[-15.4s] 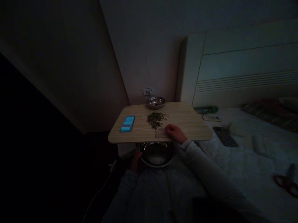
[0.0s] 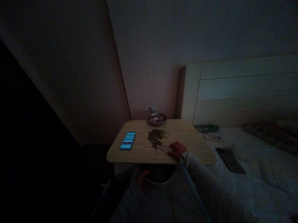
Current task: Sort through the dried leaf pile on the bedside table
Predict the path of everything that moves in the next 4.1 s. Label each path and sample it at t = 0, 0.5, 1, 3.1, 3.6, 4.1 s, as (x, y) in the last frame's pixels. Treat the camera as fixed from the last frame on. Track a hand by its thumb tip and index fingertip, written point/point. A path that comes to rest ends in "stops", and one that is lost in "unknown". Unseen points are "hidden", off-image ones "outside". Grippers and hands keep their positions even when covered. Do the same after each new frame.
clear plastic scraper: (164, 149) (166, 150) (165, 144) (159, 152) (157, 155) (166, 143)
right hand: (167, 154)/(169, 148) (167, 155)/(166, 147) (169, 145)/(167, 142) (164, 154)/(162, 149) (161, 158)/(159, 152) (169, 145)/(167, 141)

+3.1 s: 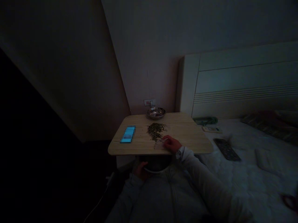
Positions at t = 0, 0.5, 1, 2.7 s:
clear plastic scraper: (159, 144) (157, 147) (165, 135) (162, 138)
right hand: (164, 145)/(161, 140) (161, 149)/(159, 144) (168, 137)/(167, 133) (166, 140)/(163, 136)

